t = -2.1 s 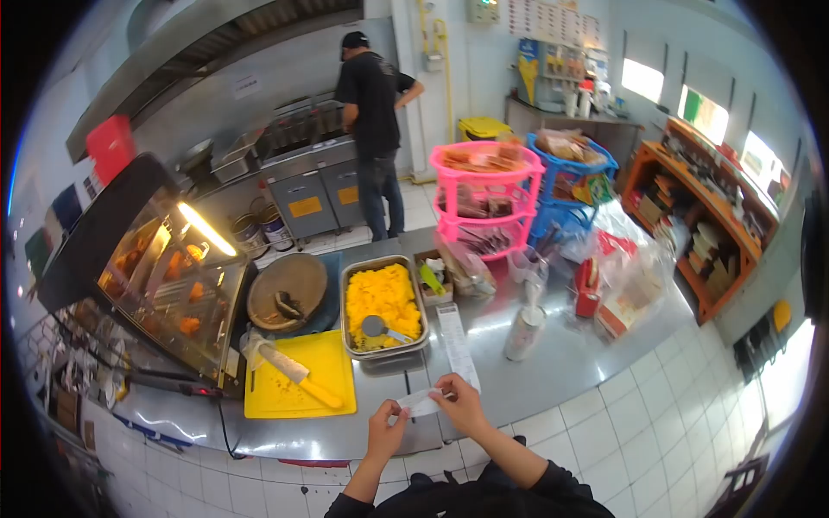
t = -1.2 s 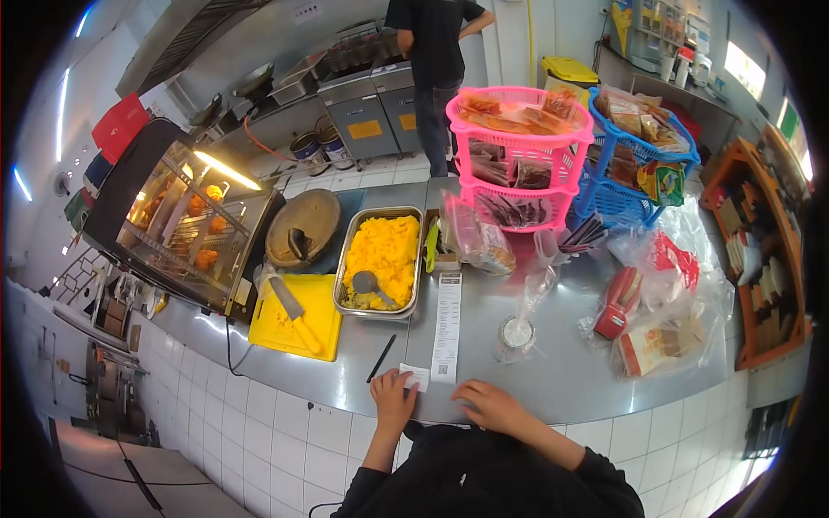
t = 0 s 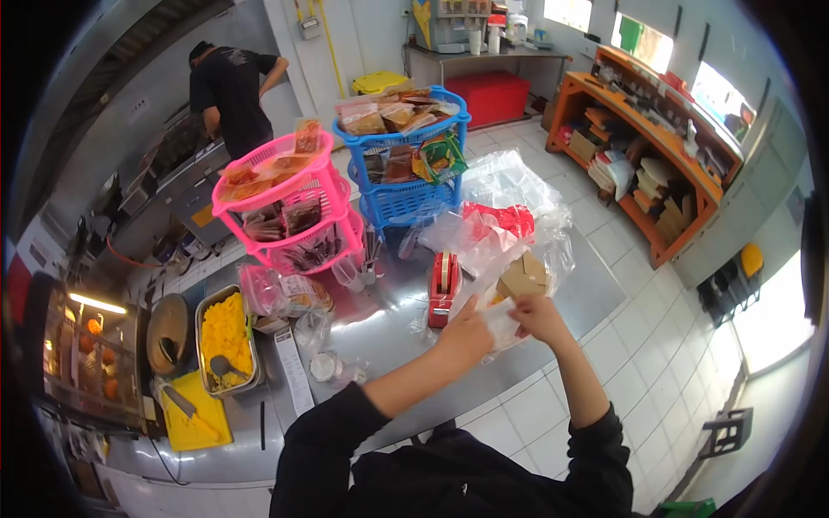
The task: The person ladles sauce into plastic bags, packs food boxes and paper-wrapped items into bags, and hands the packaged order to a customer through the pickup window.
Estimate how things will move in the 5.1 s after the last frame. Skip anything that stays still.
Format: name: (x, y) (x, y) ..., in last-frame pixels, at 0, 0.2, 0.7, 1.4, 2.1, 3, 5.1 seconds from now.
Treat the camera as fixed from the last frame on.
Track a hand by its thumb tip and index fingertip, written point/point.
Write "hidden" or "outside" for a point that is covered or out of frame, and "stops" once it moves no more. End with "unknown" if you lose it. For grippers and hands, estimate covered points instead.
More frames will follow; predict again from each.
brown paper-wrapped packet: (523, 276) (527, 284) (527, 290) (514, 297) (514, 299) (515, 296) hidden
left hand: (476, 340)/(474, 342) (453, 368)/(448, 366) (513, 368)/(501, 330) (515, 367)/(508, 329) (514, 351)/(515, 328) (496, 338)/(503, 327) unknown
right hand: (509, 317)/(514, 317) (506, 324)/(508, 320) (519, 290)/(534, 262) (502, 305)/(523, 266) (504, 306)/(522, 269) (503, 308)/(516, 265) unknown

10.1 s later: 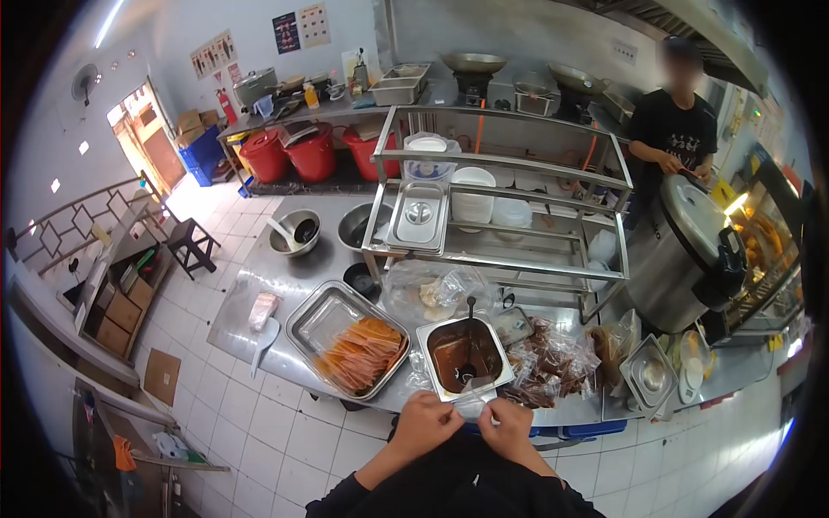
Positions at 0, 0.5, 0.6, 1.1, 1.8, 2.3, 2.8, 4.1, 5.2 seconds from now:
square steel pan of brown sauce: (464, 357) (464, 357) (464, 357) (464, 357) (464, 357) (478, 364) (494, 374) (472, 360) (459, 362)
small black ladle: (469, 339) (469, 339) (469, 339) (469, 339) (485, 354) (497, 378) (514, 392) (509, 380) (508, 311)
small clear plastic sauce bag: (469, 405) (461, 422) (451, 421) (423, 430) (407, 379) (445, 338) (475, 361) (432, 341) (429, 342)
left hand: (460, 416)/(451, 420) (470, 440)/(468, 393) (461, 436)/(460, 388) (439, 446)/(447, 412) (410, 373)/(416, 366) (448, 332)/(455, 339) (485, 360)/(486, 349) (436, 331)/(445, 334) (443, 343)/(424, 313)
right hand: (477, 413)/(482, 416) (466, 427)/(458, 416) (457, 439)/(451, 422) (426, 468)/(435, 439) (494, 339)/(494, 341) (504, 394)/(504, 388) (545, 399)/(533, 398) (556, 389)/(541, 387) (572, 305)/(553, 309)

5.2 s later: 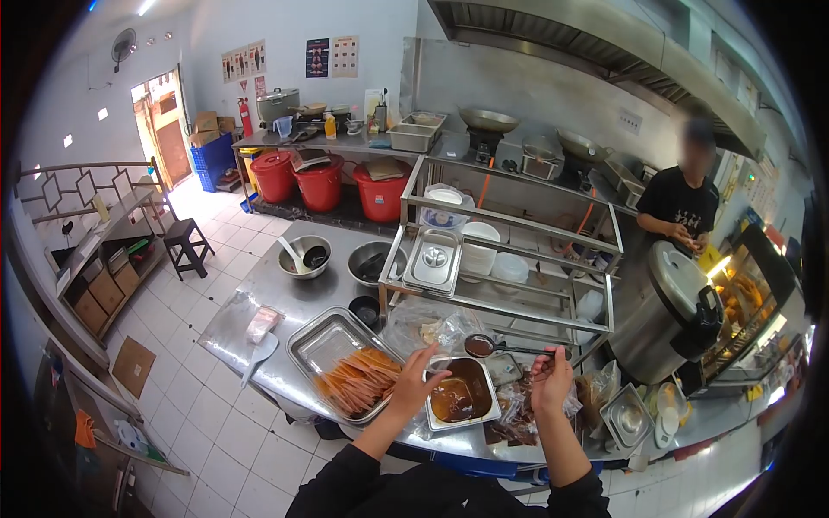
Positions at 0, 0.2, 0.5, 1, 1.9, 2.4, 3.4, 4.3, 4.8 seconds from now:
small black ladle: (510, 348) (507, 341) (509, 341) (518, 347) (498, 366) (511, 368) hidden (459, 380) (459, 380)
small clear plastic sauce bag: (437, 372) (450, 368) (458, 370) (456, 365) (459, 368) (456, 373) (450, 389) (484, 435) (525, 448)
left hand: (448, 374)/(435, 345) (463, 375)/(450, 348) (475, 371)/(461, 350) (475, 368)/(461, 348) (478, 369)/(464, 355) (474, 373)/(463, 354) (430, 380)/(445, 364) (476, 427)/(478, 426) (508, 441)/(504, 442)
right hand: (565, 348)/(547, 350) (565, 340)/(547, 343) (569, 338)/(551, 340) (575, 353)/(558, 351) (526, 403)/(526, 392) (551, 389)/(542, 379) (473, 399)/(479, 373) (498, 435)/(499, 432) (524, 450)/(523, 440)

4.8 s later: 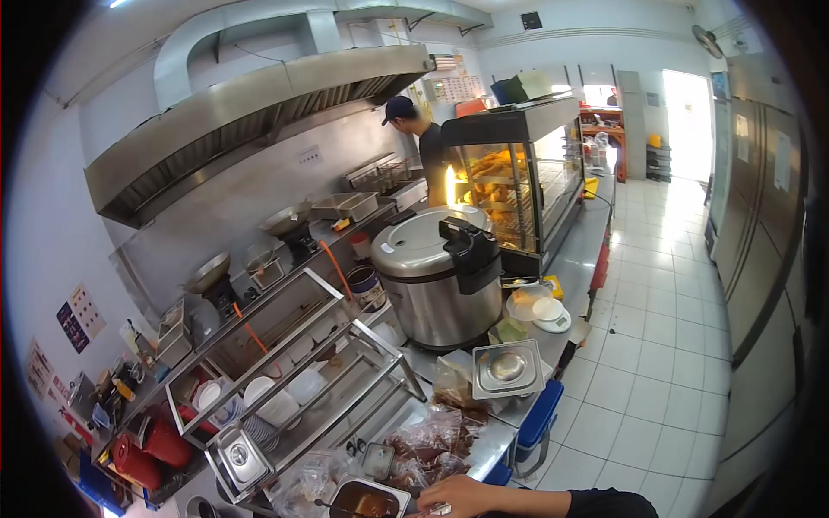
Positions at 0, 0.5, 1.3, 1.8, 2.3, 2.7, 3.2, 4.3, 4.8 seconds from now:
small clear plastic sauce bag: (435, 508) (429, 483) (421, 447) hidden hidden hidden hidden hidden hidden

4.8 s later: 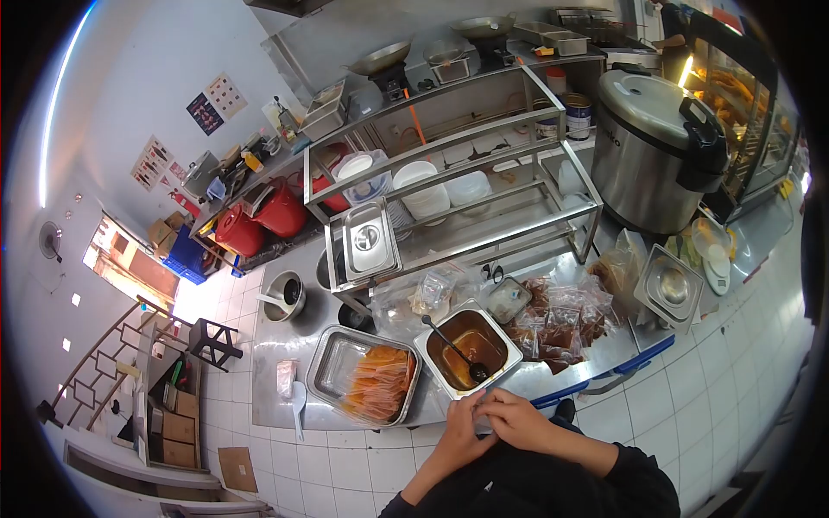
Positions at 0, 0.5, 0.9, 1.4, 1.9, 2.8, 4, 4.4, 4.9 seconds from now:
square steel pan of brown sauce: (468, 352) (468, 352) (468, 352) (472, 349) (479, 357) (486, 352) (489, 358) stops
small black ladle: (453, 347) (453, 347) (453, 347) (489, 353) (499, 375) (495, 378) (489, 351) (486, 380) (497, 346)
small clear plastic sauce bag: (481, 417) (470, 431) (426, 408) (423, 351) (437, 343) (443, 336) (448, 339) (450, 339) (455, 340)
left hand: (495, 429)/(480, 394) (484, 440)/(480, 407) (425, 409)/(425, 391) (412, 339)/(430, 333) (435, 340)/(444, 332) (439, 334)/(450, 327) (446, 339)/(455, 329) (447, 338)/(456, 328) (455, 341)/(460, 329)
right hand: (483, 424)/(479, 413) (479, 469)/(475, 439) (433, 331)/(434, 321) (489, 364)/(486, 354) (521, 396)/(509, 387) (518, 401)/(506, 395) (512, 391)/(500, 382) (512, 397)/(498, 389) (517, 383)/(507, 376)

